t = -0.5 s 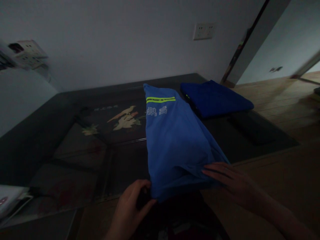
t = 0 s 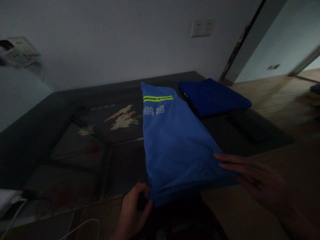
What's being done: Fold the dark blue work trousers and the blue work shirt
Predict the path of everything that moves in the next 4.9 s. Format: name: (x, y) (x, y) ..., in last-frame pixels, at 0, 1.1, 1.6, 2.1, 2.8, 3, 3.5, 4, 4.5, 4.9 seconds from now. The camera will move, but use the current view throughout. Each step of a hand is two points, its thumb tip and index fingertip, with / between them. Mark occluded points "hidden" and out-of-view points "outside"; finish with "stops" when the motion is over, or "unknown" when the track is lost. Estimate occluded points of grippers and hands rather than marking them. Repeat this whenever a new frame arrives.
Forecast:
blue work shirt with reflective stripe: (171, 137) (173, 142) (173, 143) (175, 143) (175, 143) (175, 143) (174, 145) stops
left hand: (146, 196)/(148, 195) (149, 203)/(156, 192) unknown
right hand: (231, 172)/(219, 167) (240, 186)/(224, 180) (244, 177)/(234, 167) (220, 169)/(222, 158) (223, 167)/(220, 154) (222, 165)/(220, 152) (217, 171)/(215, 158) (215, 172)/(216, 159) (238, 152)/(233, 145) (181, 135)/(181, 127)

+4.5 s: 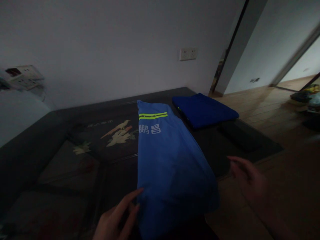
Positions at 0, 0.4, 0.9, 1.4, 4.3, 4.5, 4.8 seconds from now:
blue work shirt with reflective stripe: (169, 159) (169, 159) (169, 159) (169, 158) (158, 165) stops
left hand: (144, 205)/(149, 190) (167, 183)/(172, 166) (165, 183)/(170, 170) (139, 178)/(137, 177) unknown
right hand: (229, 164)/(225, 157) (177, 149)/(176, 140) (181, 149)/(180, 140) (184, 131)/(183, 127) (169, 129)/(164, 125) stops

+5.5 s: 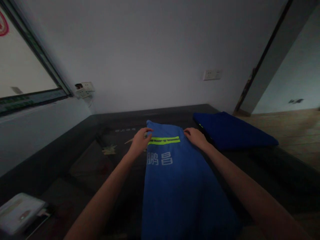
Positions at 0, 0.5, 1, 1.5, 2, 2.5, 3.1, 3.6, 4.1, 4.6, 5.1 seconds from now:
blue work shirt with reflective stripe: (176, 183) (173, 176) (174, 179) (172, 173) (170, 162) (172, 163) (172, 165) (170, 163) (168, 163) (168, 158) (168, 159)
left hand: (151, 135)/(153, 132) (166, 142)/(165, 136) (164, 142)/(164, 136) (159, 139)/(158, 134) (159, 140)/(159, 135) (159, 140)/(159, 135) (159, 141)/(159, 134) (157, 138)/(158, 134) (153, 122)/(151, 124) (153, 121)/(151, 120) (152, 119)/(153, 119)
right hand: (184, 134)/(183, 133) (178, 126)/(180, 127) (180, 128)/(181, 127) (166, 120)/(166, 120) (144, 122)/(149, 122) (146, 124)/(148, 124) (145, 124)/(147, 124) (153, 126)/(151, 124) (154, 128)/(152, 126) (156, 121)/(157, 121) (155, 124)/(156, 122)

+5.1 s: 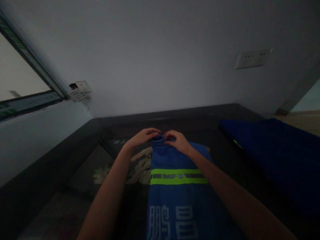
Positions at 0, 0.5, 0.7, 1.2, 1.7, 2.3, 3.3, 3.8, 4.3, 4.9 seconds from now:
left hand: (159, 136)/(162, 134) (157, 138)/(160, 136) (156, 134)/(158, 134) (158, 132)/(159, 133) (159, 136)/(160, 132) (165, 134)/(163, 132) (160, 137)/(156, 135) (166, 142)/(164, 134) (168, 145)/(165, 136) (176, 149)/(180, 146)
right hand: (165, 142)/(165, 140) (165, 142)/(165, 141) (164, 142)/(165, 141) (164, 142)/(165, 141) (164, 144)/(165, 141) (167, 135)/(167, 134) (172, 136)/(170, 133) (189, 150)/(187, 142) (190, 152)/(187, 143) (214, 151)/(212, 151)

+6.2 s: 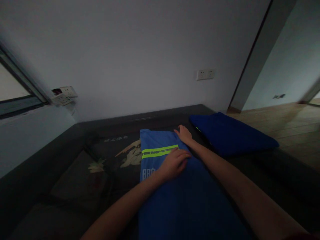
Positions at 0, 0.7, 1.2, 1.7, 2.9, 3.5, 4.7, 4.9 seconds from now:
blue work shirt with reflective stripe: (175, 195) (177, 192) (177, 192) (177, 192) (177, 192) (177, 192) (182, 202) (182, 199)
left hand: (184, 161)/(190, 156) (152, 153)/(152, 145) (151, 150)/(153, 146) (148, 140)/(148, 134) outside outside (145, 231)/(152, 214) (145, 231)/(148, 213)
right hand: (175, 130)/(179, 127) (172, 156)/(173, 145) (171, 145)/(172, 139) (169, 139)/(173, 134) (239, 204)/(228, 194) outside (223, 198)/(214, 201) (212, 196)/(210, 204)

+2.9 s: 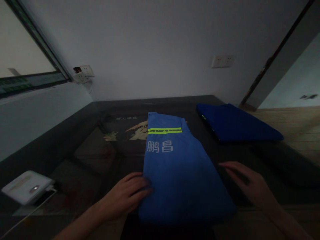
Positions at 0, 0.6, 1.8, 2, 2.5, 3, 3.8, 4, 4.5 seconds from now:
blue work shirt with reflective stripe: (178, 165) (178, 165) (179, 172) (178, 171) (176, 168) (175, 169) (176, 169) (177, 168) (174, 160)
left hand: (139, 194)/(154, 189) (144, 200)/(159, 192) (149, 173)/(154, 168) (148, 176)/(150, 169) (159, 155)/(163, 148) (153, 147)/(153, 146) (156, 155)/(153, 147) (155, 146)/(151, 137) (154, 136)/(150, 128)
right hand: (226, 171)/(219, 164) (232, 202)/(213, 195) (213, 165)/(206, 169) (204, 163)/(201, 171) (201, 151)/(202, 147) (198, 151)/(201, 147) (197, 148)/(197, 143) (201, 142)/(200, 136) (188, 135)/(188, 130)

